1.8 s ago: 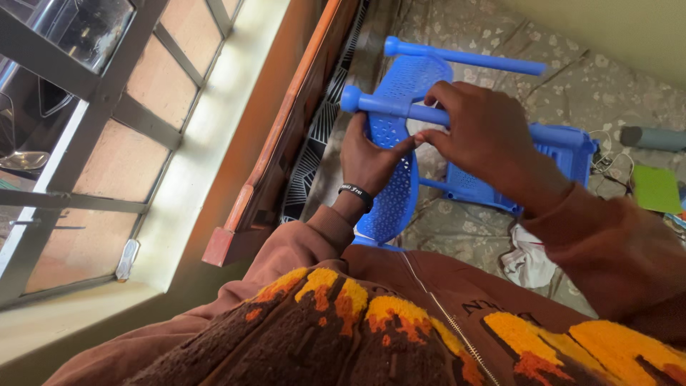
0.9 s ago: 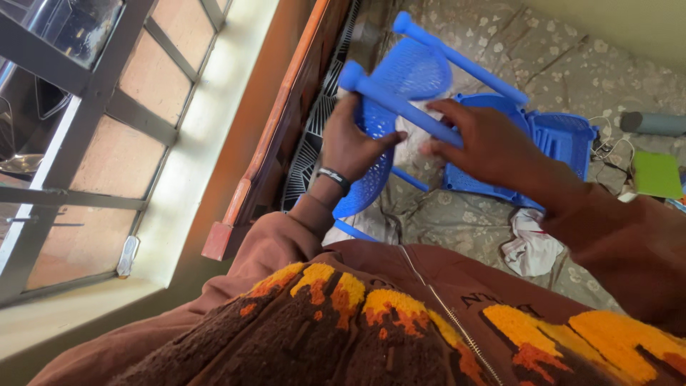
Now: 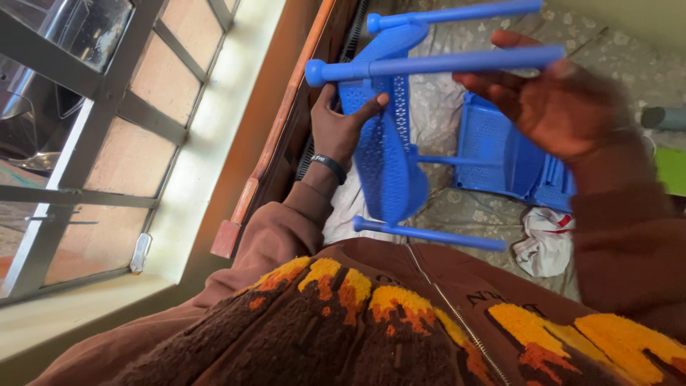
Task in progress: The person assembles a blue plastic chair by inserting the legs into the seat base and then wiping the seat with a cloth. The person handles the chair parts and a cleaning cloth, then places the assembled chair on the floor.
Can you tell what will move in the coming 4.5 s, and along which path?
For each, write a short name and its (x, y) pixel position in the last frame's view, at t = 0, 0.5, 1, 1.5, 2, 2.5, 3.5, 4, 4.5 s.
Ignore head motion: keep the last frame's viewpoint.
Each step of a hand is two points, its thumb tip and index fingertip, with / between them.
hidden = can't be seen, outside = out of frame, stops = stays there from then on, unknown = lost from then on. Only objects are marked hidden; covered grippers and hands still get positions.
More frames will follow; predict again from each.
blue plastic basket with four legs: (388, 127) (402, 113) (411, 115) (404, 120) (395, 110) (393, 107) (385, 133) (390, 130) (393, 137)
left hand: (384, 99)/(365, 83) (412, 102)/(379, 82) (416, 108)/(384, 83) (410, 111)/(382, 94) (415, 119)/(378, 86) (415, 130)/(384, 83) (394, 113)/(329, 85) (340, 40)/(382, 31) (380, 82)/(401, 77)
right hand: (556, 67)/(500, 43) (451, 60)/(458, 52) (423, 66)/(439, 54) (414, 83)/(427, 72) (433, 108)/(432, 84) (432, 120)/(430, 106) (390, 154)/(398, 118) (407, 122)/(414, 110) (404, 133)/(414, 124)

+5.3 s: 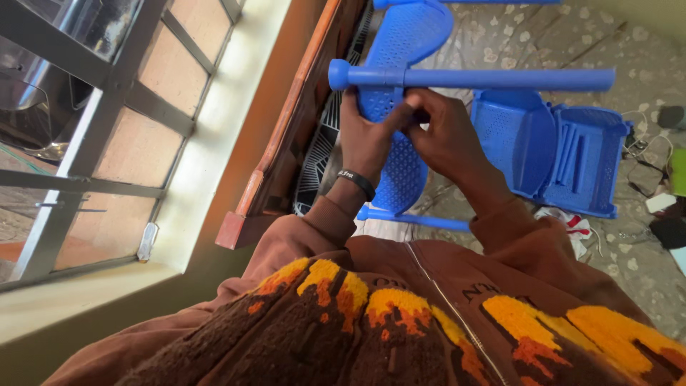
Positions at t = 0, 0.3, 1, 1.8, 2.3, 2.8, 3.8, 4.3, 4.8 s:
blue plastic basket with four legs: (394, 107) (394, 121) (373, 118) (392, 115) (401, 95) (418, 101) (412, 84) (416, 75) (439, 89)
left hand: (410, 103)/(380, 80) (409, 123)/(372, 67) (396, 117)/(314, 48) (377, 74)/(305, 48) (346, 51)/(311, 44) (387, 80)/(345, 88) (378, 76)/(331, 75) (388, 65)/(328, 52) (414, 80)/(364, 67)
right hand: (402, 118)/(405, 111) (392, 147)/(386, 123) (475, 133)/(459, 96) (502, 56)/(549, 20) (438, 142)/(436, 122) (453, 142)/(442, 112) (528, 130)/(546, 106) (515, 144)/(535, 137) (445, 138)/(457, 111)

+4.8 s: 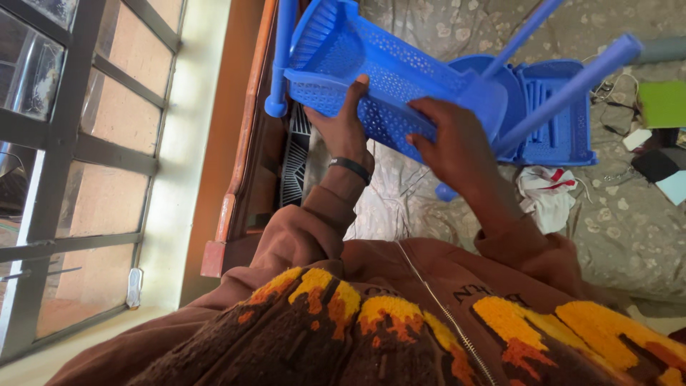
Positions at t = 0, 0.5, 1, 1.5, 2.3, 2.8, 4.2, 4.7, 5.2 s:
blue plastic basket with four legs: (391, 86) (408, 99) (410, 128) (360, 129) (362, 159) (376, 157) (378, 171) (378, 168) (351, 174)
left hand: (364, 81)/(317, 76) (357, 105)/(339, 105) (353, 157)/(360, 155) (319, 162)/(313, 157) (286, 187)/(291, 184) (319, 193)/(321, 181) (325, 188)/(335, 192) (319, 188)/(328, 191) (323, 209)/(340, 206)
right hand: (405, 134)/(411, 106) (409, 142)/(409, 127) (429, 175)/(421, 166) (420, 183)/(421, 183) (414, 210)/(416, 226) (393, 198)/(391, 200) (375, 221)/(371, 211) (366, 211)/(367, 207) (380, 192)/(390, 169)

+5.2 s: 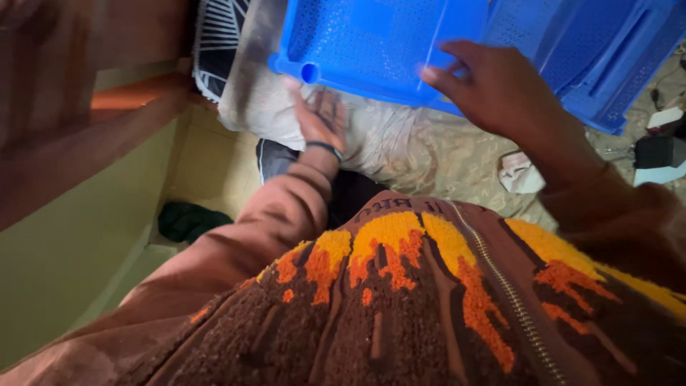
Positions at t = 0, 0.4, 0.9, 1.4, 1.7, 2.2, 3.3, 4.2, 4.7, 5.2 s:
blue plastic basket with four legs: (377, 38) (358, 34) (405, 29) (353, 20) (342, 10) (329, 3) (366, 28) (355, 30) (398, 23) (386, 14)
left hand: (295, 89)/(317, 90) (403, 63)/(383, 62) (389, 72)/(366, 48) (365, 86)/(346, 75) (360, 110)/(351, 135) (431, 73)/(425, 66) outside (331, 88)/(306, 64) (334, 13)/outside (335, 118)/(323, 111)
right hand: (425, 87)/(445, 48) (473, 119)/(467, 111) (438, 118)/(437, 108) (403, 128)/(418, 124) (502, 37)/(531, 1) (517, 32)/(524, 21) outside (428, 101)/(426, 101) (384, 109)/(385, 101) (448, 128)/(443, 126)

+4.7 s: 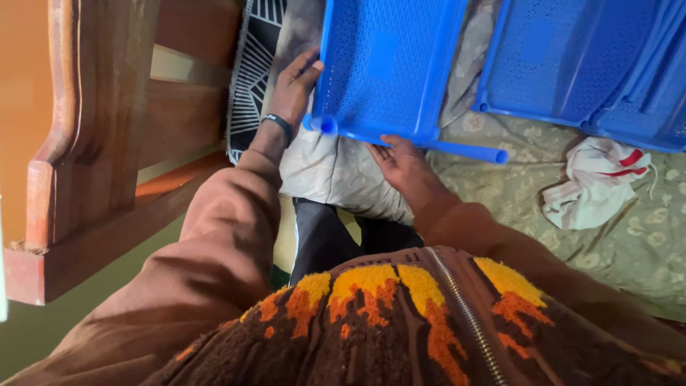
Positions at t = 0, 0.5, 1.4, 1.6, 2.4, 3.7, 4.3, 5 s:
blue plastic basket with four legs: (386, 59) (373, 53) (376, 43) (374, 49) (381, 63) (378, 54) stops
blue perforated plastic basket: (552, 54) (552, 54) (552, 54) (552, 54) (552, 54) outside (635, 326) (539, 232)
left hand: (317, 64)/(320, 48) (338, 152)/(328, 146) (289, 27)/(287, 24) (290, 40)/(290, 25) (290, 85)/(287, 74) (454, 107)/(447, 99) (489, 213)/(467, 193) (488, 214)/(464, 196)
right hand: (384, 138)/(385, 129) (454, 147)/(450, 145) (407, 107)/(405, 103) (397, 114)/(392, 110) (409, 139)/(402, 141) (660, 123)/(658, 113) outside/(683, 359) (586, 241)/(570, 245)

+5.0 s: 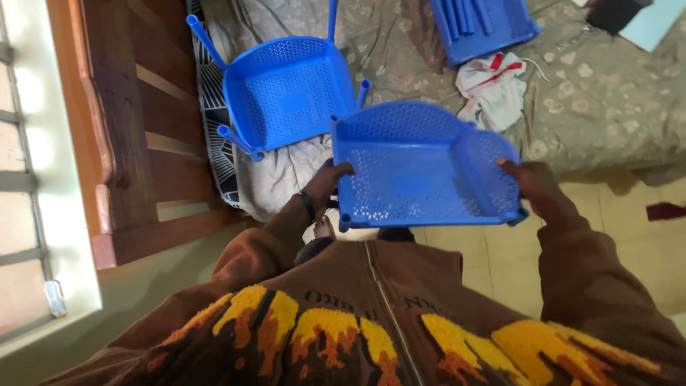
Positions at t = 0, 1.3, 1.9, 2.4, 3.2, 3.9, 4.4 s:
blue perforated plastic basket: (427, 169) (409, 154) (468, 140) (444, 135) (442, 125) (474, 137) (476, 153)
white cloth with red stripe: (491, 90) (499, 110) (484, 128) (467, 124) (442, 164) (397, 178) (412, 116)
left hand: (358, 169)/(360, 166) (380, 174)/(351, 151) (394, 182)/(372, 134) (365, 174)/(353, 131) (345, 171)/(347, 135) (357, 172)/(364, 158) (368, 187)/(375, 172)
right hand: (502, 163)/(501, 174) (536, 122)/(522, 99) (410, 168)/(431, 130) (413, 160)/(409, 131) (418, 210)/(421, 172) (385, 202)/(378, 164) (396, 146)/(394, 111)

